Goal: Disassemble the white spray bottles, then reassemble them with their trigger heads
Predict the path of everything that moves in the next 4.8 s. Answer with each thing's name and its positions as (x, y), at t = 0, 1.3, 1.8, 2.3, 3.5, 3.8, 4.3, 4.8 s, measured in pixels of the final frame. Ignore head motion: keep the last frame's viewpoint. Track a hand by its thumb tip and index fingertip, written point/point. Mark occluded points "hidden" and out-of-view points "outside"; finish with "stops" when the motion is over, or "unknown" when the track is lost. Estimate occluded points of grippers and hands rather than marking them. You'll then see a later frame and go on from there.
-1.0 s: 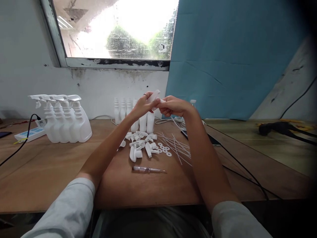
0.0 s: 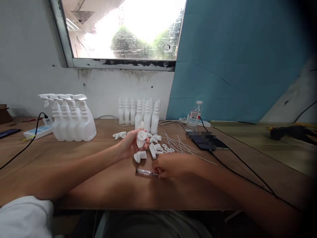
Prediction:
white trigger head: (142, 137) (139, 155) (138, 156) (138, 153) (130, 146) (124, 156) stops
clear-handled screwdriver: (150, 173) (163, 163) (163, 152) (162, 155) (176, 133) (178, 131) (181, 134) (181, 134)
left hand: (146, 130)/(145, 135) (141, 147)/(138, 152) (142, 147)/(141, 156) (140, 144)/(141, 154) (127, 145)/(130, 136) (97, 119)/(94, 112) (90, 117)/(79, 112) (93, 119)/(82, 113)
right hand: (163, 177)/(161, 176) (148, 154)/(150, 162) (150, 149)/(154, 155) (149, 151)/(147, 154) (169, 131)/(175, 142) (171, 129)/(175, 140) (175, 137)/(177, 139) (178, 145)/(178, 144)

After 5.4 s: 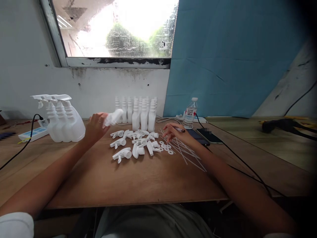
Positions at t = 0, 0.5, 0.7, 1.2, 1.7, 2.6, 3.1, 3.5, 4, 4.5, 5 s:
clear-handled screwdriver: (177, 129) (162, 144) (163, 141) (164, 143) (205, 119) (195, 121) (171, 135) (165, 144) (166, 149) (190, 118) (185, 129)
white plastic bottle: (109, 120) (118, 127) (116, 127) (121, 135) (116, 110) (128, 116) stops
white trigger head: (118, 115) (149, 154) (150, 154) (155, 133) (197, 113) (185, 120) (157, 141) (153, 153) (154, 154) (157, 162) (153, 157)
thin white dip tube: hidden hidden hidden hidden (169, 92) (168, 96) (151, 107) (149, 114) (156, 129) (205, 80) hidden
left hand: (109, 124)/(107, 115) (129, 141)/(136, 133) (129, 142)/(136, 135) (134, 140)/(137, 131) (119, 104)/(112, 100) (128, 109)/(123, 109) (158, 154)/(153, 147) (160, 158)/(151, 164) (160, 161)/(145, 164) (163, 170)/(159, 169) (162, 168)/(161, 154)
right hand: (167, 124)/(165, 130) (146, 144)/(143, 150) (146, 146)/(147, 148) (157, 137)/(152, 140) (192, 113)/(198, 110) (181, 117)/(185, 116) (159, 136)/(159, 131) (154, 144)/(151, 144) (155, 140)/(161, 146) (182, 115)/(182, 122) (174, 129)/(182, 136)

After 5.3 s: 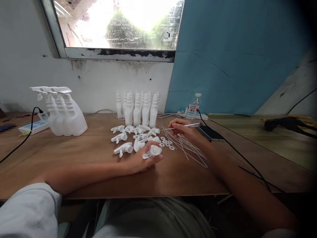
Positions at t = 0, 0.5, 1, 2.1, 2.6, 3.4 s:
clear-handled screwdriver: (187, 126) (180, 148) (173, 152) (169, 136) (169, 135) (163, 144)
white trigger head: (154, 152) (152, 150) (152, 149) (155, 153) (154, 151) (162, 190)
left hand: (162, 156)/(159, 149) (162, 154)/(160, 150) (160, 153)/(158, 150) (164, 159)/(159, 158) (165, 157)/(159, 157) (159, 196)/(171, 181)
right hand: (172, 124)/(171, 127) (161, 141)/(173, 151) (158, 140)/(170, 151) (158, 134)/(166, 139) (158, 132)/(164, 139) (151, 143)/(154, 148)

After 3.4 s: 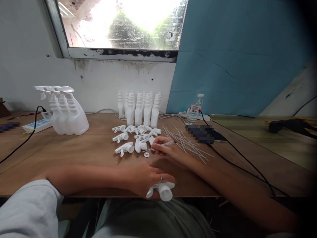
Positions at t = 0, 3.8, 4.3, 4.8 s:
clear-handled screwdriver: (164, 145) (182, 127) (183, 127) (185, 127)
white trigger head: (162, 191) (151, 160) stops
white ring gasket: (147, 155) (175, 147) stops
white plastic bottle: (79, 118) (79, 118) (79, 118) (90, 119)
white trigger head: (67, 91) (67, 91) (67, 91) (82, 91)
left hand: (160, 197)/(172, 182) (77, 111)/(83, 117) (53, 82)/(63, 90) (83, 94)/(78, 89)
right hand: (152, 144)/(155, 149) (174, 125)/(178, 134) (174, 125)/(177, 134) (175, 121)/(177, 133)

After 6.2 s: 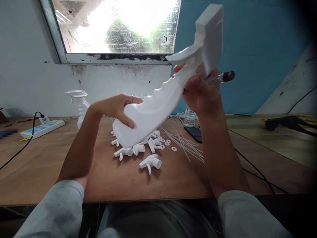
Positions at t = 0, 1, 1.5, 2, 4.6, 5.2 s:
clear-handled screwdriver: (218, 79) (179, 93) (186, 85) (218, 71) (190, 113) (174, 146)
white plastic bottle: (147, 116) (137, 127) (121, 127) (115, 108) (119, 113) (119, 113)
white trigger head: (204, 41) (166, 102) (243, 66) (210, 45) (176, 112) (163, 139)
thin white dip tube: hidden hidden (176, 90) (175, 104) hidden hidden
left hand: (135, 128)/(142, 112) (125, 135)/(136, 128) (112, 131)/(121, 127) (118, 113)/(114, 109) (227, 229)/(223, 225) (152, 154)/(147, 162)
right hand: (189, 75)/(178, 68) (162, 116)/(158, 101) (225, 83)/(221, 68) (222, 49)/(202, 54) (179, 111)/(181, 117) (160, 129)/(164, 143)

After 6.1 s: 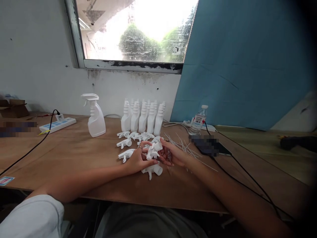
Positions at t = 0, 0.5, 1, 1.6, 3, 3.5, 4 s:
clear-handled screwdriver: (168, 159) (168, 158) (175, 151) (173, 176) (173, 148) (172, 148) (169, 168)
white trigger head: (155, 149) (150, 153) (150, 156) (151, 158) (148, 154) stops
left hand: (157, 161)/(151, 147) (158, 162)/(157, 143) (153, 159)/(155, 152) (152, 162)/(156, 154) (156, 161)/(154, 157) (156, 158)/(155, 156) (155, 159)/(150, 158)
right hand: (160, 137)/(160, 156) (167, 135)/(159, 154) (167, 143)/(167, 153) (160, 165)/(169, 173) (165, 142)/(164, 152) (169, 140)/(166, 149) (158, 158)/(154, 159)

